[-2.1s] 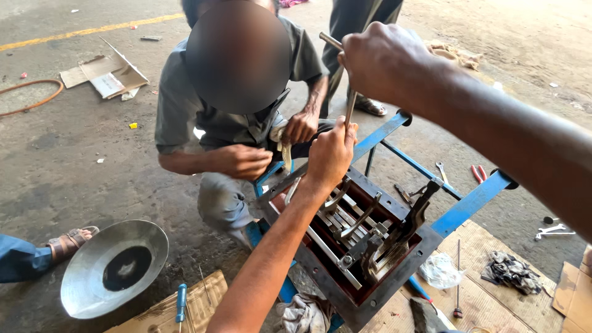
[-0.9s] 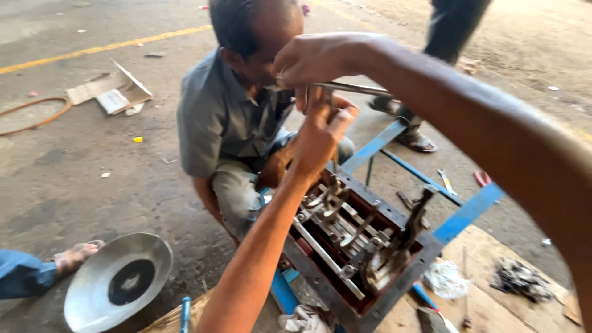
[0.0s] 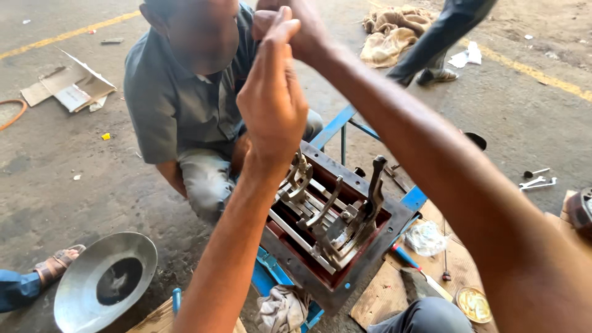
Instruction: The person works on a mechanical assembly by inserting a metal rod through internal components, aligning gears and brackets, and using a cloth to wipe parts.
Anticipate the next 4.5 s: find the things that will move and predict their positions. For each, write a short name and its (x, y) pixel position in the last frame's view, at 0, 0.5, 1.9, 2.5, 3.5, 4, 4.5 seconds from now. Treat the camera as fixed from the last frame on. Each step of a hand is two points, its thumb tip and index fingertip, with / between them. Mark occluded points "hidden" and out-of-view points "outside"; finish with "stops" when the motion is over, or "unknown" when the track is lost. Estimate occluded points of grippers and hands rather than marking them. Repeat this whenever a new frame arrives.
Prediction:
metal T-handle socket wrench: (282, 79) (282, 92) (348, 88) (365, 169) (358, 164) (352, 155) (350, 152)
left hand: (283, 44)/(291, 21) (214, 37)/(228, 10) (343, 120)/(346, 113) (375, 178)/(363, 170) (285, 30)/(297, 29) outside (324, 38)/(319, 48)
right hand: (260, 21)/(263, 21) (275, 20)/(302, 21) (337, 38)/(340, 48) (361, 150)/(355, 138) (343, 131)/(346, 124) (329, 112)/(329, 127) (336, 111)/(358, 114)

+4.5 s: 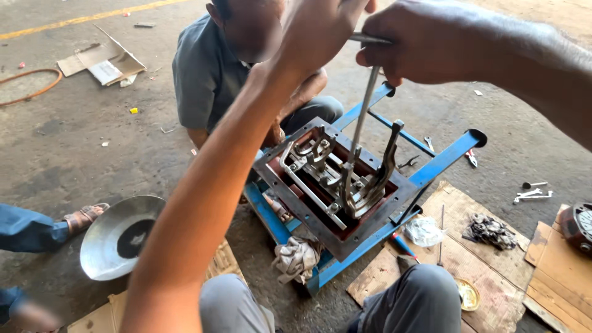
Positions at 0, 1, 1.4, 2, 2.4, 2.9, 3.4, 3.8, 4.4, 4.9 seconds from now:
metal T-handle socket wrench: (366, 97) (343, 135) (339, 149) (337, 150) (338, 144) (328, 157) (337, 137) (338, 140) (280, 111) (269, 103)
left hand: outside/(352, 11) (342, 65)/(329, 78) (315, 40)/(327, 45) (345, 23)/(347, 17) (367, 110)/(326, 64) (278, 58)/(293, 60) (303, 7)/(323, 30) (321, 4)/(338, 31) outside/(251, 30) (243, 27)/(245, 48)
right hand: (361, 59)/(376, 67) (329, 111)/(334, 92) (339, 127)/(355, 122) (329, 109)/(337, 89) (325, 102)/(333, 91) (318, 126)/(333, 127) (350, 126)/(330, 125) (330, 107)/(327, 112) (275, 75)/(281, 80) (264, 74)/(265, 74)

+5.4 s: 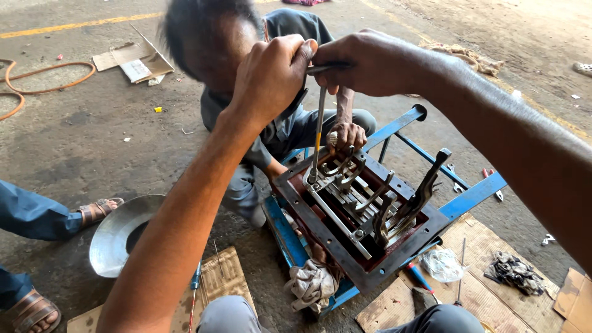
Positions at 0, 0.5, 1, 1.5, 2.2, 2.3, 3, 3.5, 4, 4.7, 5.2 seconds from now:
metal T-handle socket wrench: (320, 113) (320, 110) (312, 120) (319, 124) (310, 109) (312, 113) (314, 120) (314, 123) (306, 135) (309, 123) (311, 118)
left hand: (313, 43)/(303, 61) (312, 53)/(304, 57) (273, 45)/(283, 48) (331, 53)/(344, 68) (312, 95)/(296, 75) (293, 66)/(300, 61) (288, 48)/(302, 58) (306, 46)/(315, 51) (291, 114)/(257, 79) (285, 62)/(309, 57) (290, 48)/(318, 62)
right hand: (322, 81)/(319, 78) (317, 75)/(309, 61) (299, 76)/(318, 76) (360, 45)/(346, 30) (297, 84)/(307, 76) (302, 80)/(316, 79) (321, 79)/(329, 90) (313, 106)/(295, 50) (267, 88)/(283, 92) (289, 86)/(289, 76) (306, 77)/(319, 62)

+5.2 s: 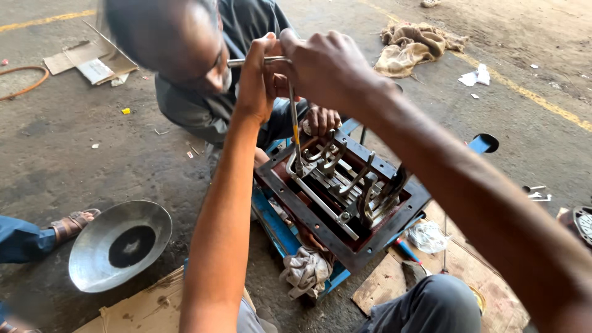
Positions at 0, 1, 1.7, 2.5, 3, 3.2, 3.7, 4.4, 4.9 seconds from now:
metal T-handle socket wrench: (293, 109) (297, 106) (305, 113) (318, 96) (342, 242) (291, 250) (271, 248) (275, 230) (272, 236)
left hand: (265, 39)/(294, 51) (282, 40)/(303, 52) (294, 45)/(314, 53) outside (344, 185)/(366, 155) (305, 223)/(322, 200) (284, 227)/(295, 222) (295, 227)/(304, 223) (285, 230)/(298, 227)
right hand: (284, 68)/(295, 52) (311, 74)/(304, 57) (334, 77)/(322, 62) (371, 12)/(359, 7) (325, 299)/(309, 286) (300, 297)/(300, 301) (289, 283)/(290, 281) (292, 270)/(291, 270) (291, 275)/(293, 272)

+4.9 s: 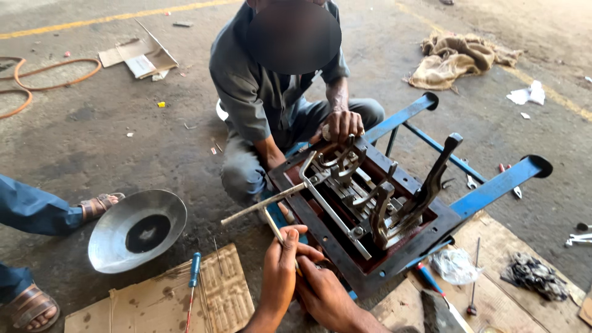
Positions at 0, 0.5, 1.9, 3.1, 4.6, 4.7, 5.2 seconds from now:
metal T-handle socket wrench: (278, 236) (281, 235) (284, 110) (304, 101) (315, 106) (306, 103) (297, 110)
left hand: (290, 231)/(305, 231) (291, 233)/(306, 233) (304, 139)/(306, 136) (306, 122)/(309, 119) (302, 106)/(289, 82) (313, 122)/(301, 99) (312, 121)/(313, 123)
right hand: (292, 278)/(294, 276) (294, 279)/(292, 271) (246, 36)/(236, 39) (294, 67)/(309, 68) (300, 23)/(301, 33) (272, 53)/(265, 56) (252, 67)/(244, 75)

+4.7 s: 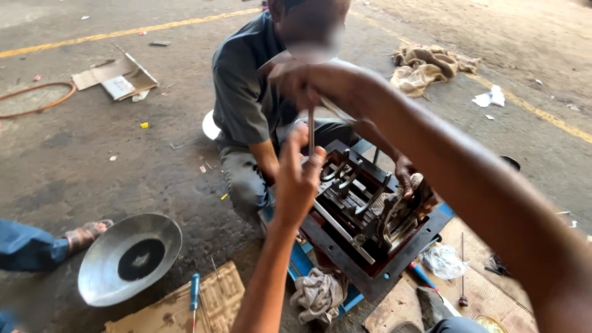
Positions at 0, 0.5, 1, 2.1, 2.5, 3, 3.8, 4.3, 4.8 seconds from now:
metal T-handle socket wrench: (311, 125) (301, 132) (306, 135) (366, 153) (376, 164) (388, 157) (368, 182) (397, 165) (387, 163)
left hand: (321, 144)/(307, 122) (314, 140)/(314, 141) (315, 136)/(315, 132) (375, 173)/(378, 172) (384, 182)/(382, 179) (384, 184)/(388, 176) (364, 174)/(385, 178) (387, 175)/(392, 165) (387, 173)/(403, 178)
right hand: (277, 79)/(269, 82) (259, 94)/(252, 102) (273, 132)/(273, 116) (348, 96)/(342, 82) (383, 115)/(384, 103) (381, 111)/(402, 123) (331, 131)/(349, 145) (417, 104)/(377, 100) (371, 143)/(357, 146)

